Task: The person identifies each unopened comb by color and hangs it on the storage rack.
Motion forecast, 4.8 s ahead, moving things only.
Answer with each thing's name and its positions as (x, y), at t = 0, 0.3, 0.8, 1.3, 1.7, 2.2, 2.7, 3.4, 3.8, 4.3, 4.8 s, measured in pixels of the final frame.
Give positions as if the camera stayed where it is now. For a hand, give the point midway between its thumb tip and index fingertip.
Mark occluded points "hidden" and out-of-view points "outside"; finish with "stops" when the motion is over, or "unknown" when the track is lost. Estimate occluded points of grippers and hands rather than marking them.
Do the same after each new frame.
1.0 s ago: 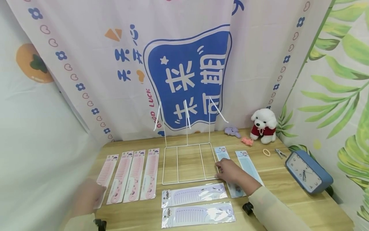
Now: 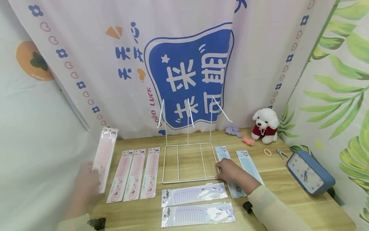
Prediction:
pink packaged comb: (103, 159) (124, 147) (136, 152) (140, 153) (140, 153) (143, 153) (154, 140) (162, 127) (163, 125) (164, 125) (165, 122)
left hand: (91, 165) (111, 155) (123, 159) (127, 159) (127, 159) (129, 158) (142, 147) (153, 137) (155, 136) (155, 136) (153, 138)

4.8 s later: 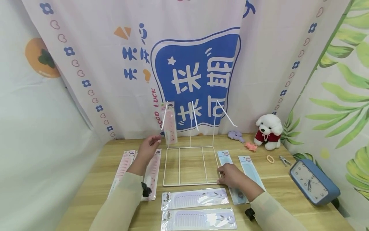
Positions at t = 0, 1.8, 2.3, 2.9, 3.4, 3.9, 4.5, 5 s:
pink packaged comb: (122, 174) hidden (142, 154) (147, 154) (147, 154) (148, 153) (158, 140) (165, 129)

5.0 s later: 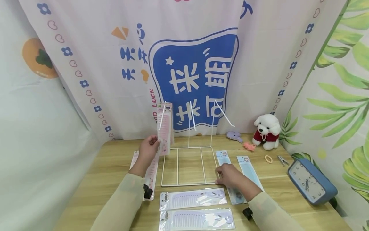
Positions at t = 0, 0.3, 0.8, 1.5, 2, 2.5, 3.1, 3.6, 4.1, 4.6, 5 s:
pink packaged comb: (134, 160) (134, 160) (134, 160) (134, 175) (127, 173) (134, 167) (144, 157) (146, 156) (148, 154) (157, 139) (162, 132)
left hand: (154, 139) (157, 136) (155, 139) (127, 172) (119, 178) unknown

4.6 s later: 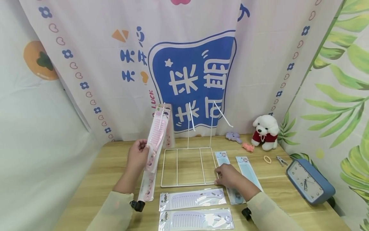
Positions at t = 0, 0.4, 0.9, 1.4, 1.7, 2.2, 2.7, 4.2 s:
pink packaged comb: (157, 140) (162, 133) (164, 129) stops
pink packaged comb: (148, 182) (148, 182) (148, 182) (148, 182) (148, 182) (150, 175) (141, 173) (146, 156)
left hand: (143, 144) (149, 142) (154, 140) (155, 139) (153, 145) (144, 169) (133, 171) (135, 156)

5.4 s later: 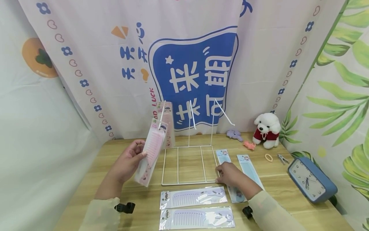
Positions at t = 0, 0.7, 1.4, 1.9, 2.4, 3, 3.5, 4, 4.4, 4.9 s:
pink packaged comb: (151, 153) (160, 137) (166, 131) stops
left hand: (143, 149) (150, 133) (157, 135) (158, 135) (156, 137) (161, 170) (161, 175) stops
right hand: (212, 179) (212, 178) (213, 178) (212, 178) (213, 178) (213, 178) (212, 179) (212, 178) (212, 179) (231, 162)

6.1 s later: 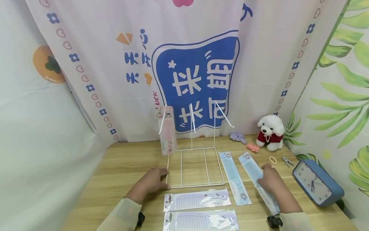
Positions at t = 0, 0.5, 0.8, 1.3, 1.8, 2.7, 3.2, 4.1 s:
blue packaged comb: (258, 180) (257, 159) (257, 149) (238, 150) (208, 159) (204, 152) (197, 136) (191, 129)
right hand: (255, 173) (256, 155) (257, 150) (239, 156) (210, 161) (205, 152) (197, 137) (191, 130)

